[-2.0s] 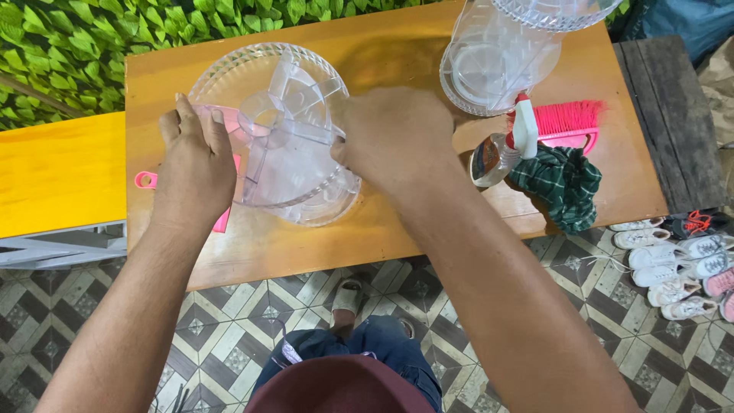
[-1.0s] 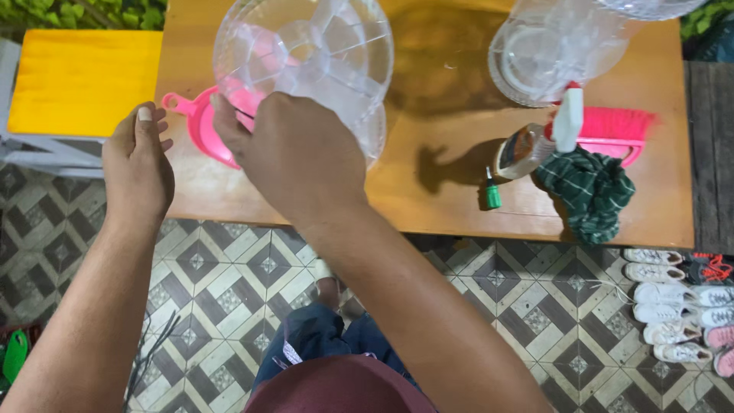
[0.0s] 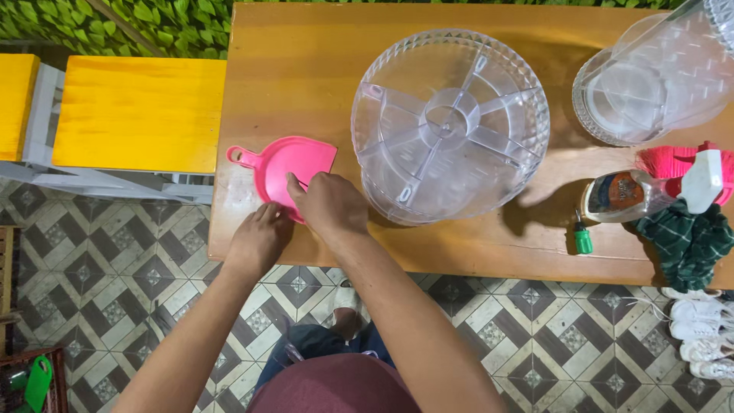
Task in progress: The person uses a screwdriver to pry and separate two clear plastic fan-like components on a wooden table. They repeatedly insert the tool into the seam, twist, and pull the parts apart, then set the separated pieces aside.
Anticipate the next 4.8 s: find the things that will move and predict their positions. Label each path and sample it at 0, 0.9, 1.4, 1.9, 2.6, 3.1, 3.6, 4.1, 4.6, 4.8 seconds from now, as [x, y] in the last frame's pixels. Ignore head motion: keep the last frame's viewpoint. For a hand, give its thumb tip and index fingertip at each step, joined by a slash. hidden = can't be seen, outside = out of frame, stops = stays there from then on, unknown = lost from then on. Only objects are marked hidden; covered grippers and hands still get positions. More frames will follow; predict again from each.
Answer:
clear plastic container with round ribbed base: [447, 128] [447, 128] [447, 128] [447, 128] [443, 148] [451, 129] [476, 113] [477, 103] [486, 105] [475, 107]
screwdriver with yellow and black handle: hidden hidden hidden hidden [559, 193] [559, 140] [587, 68] [574, 43] [560, 143] [556, 131]
left hand: [284, 232]/[285, 224] [289, 217]/[286, 189] [290, 224]/[291, 190] [289, 220]/[286, 189] [344, 135]/[361, 127] [373, 141]/[384, 133] [438, 165]/[427, 142] [461, 170]/[431, 142] [402, 136]/[375, 93] [418, 130]/[410, 96]
right hand: [289, 178]/[316, 200] [292, 198]/[313, 208] [295, 202]/[315, 210] [311, 209]/[320, 219] [537, 176]/[540, 191] [537, 122]/[530, 147] [561, 70]/[548, 85] [546, 40]/[549, 72] [561, 138]/[574, 104] [554, 128]/[562, 109]

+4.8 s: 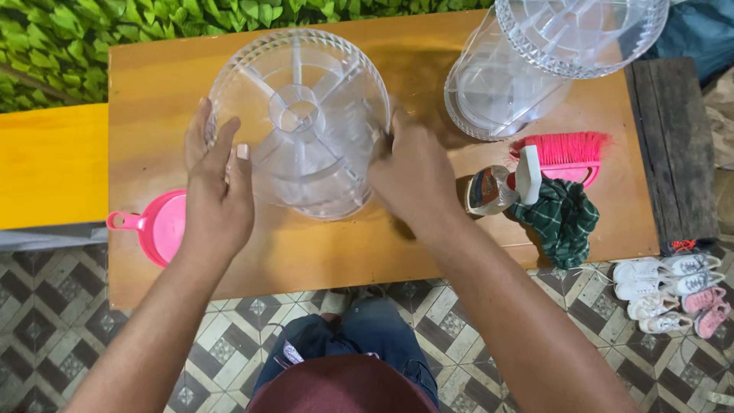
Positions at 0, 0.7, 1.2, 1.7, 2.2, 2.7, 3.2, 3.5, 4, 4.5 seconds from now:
clear plastic container with round ribbed base: [299, 123] [295, 111] [299, 106] [305, 110] [306, 110] [296, 103] [303, 104] [299, 106] [295, 110] [288, 113]
screwdriver with yellow and black handle: [383, 135] [423, 140] [458, 145] [442, 126] [454, 100] [458, 105] [436, 154] [437, 137] [438, 109] [434, 99]
left hand: [245, 152]/[233, 120] [311, 192]/[318, 152] [331, 197]/[341, 161] [327, 195]/[352, 164] [319, 194]/[345, 162] [310, 193]/[350, 144] [320, 194]/[339, 166] [316, 193]/[347, 157] [288, 189]/[305, 160] [281, 196]/[298, 163]
right hand: [376, 134]/[388, 114] [397, 165]/[407, 137] [392, 175]/[386, 162] [370, 152]/[368, 149] [375, 165]/[378, 151] [396, 158]/[387, 140] [369, 173]/[362, 164] [379, 152]/[372, 139] [369, 161]/[374, 151] [374, 154]/[376, 143]

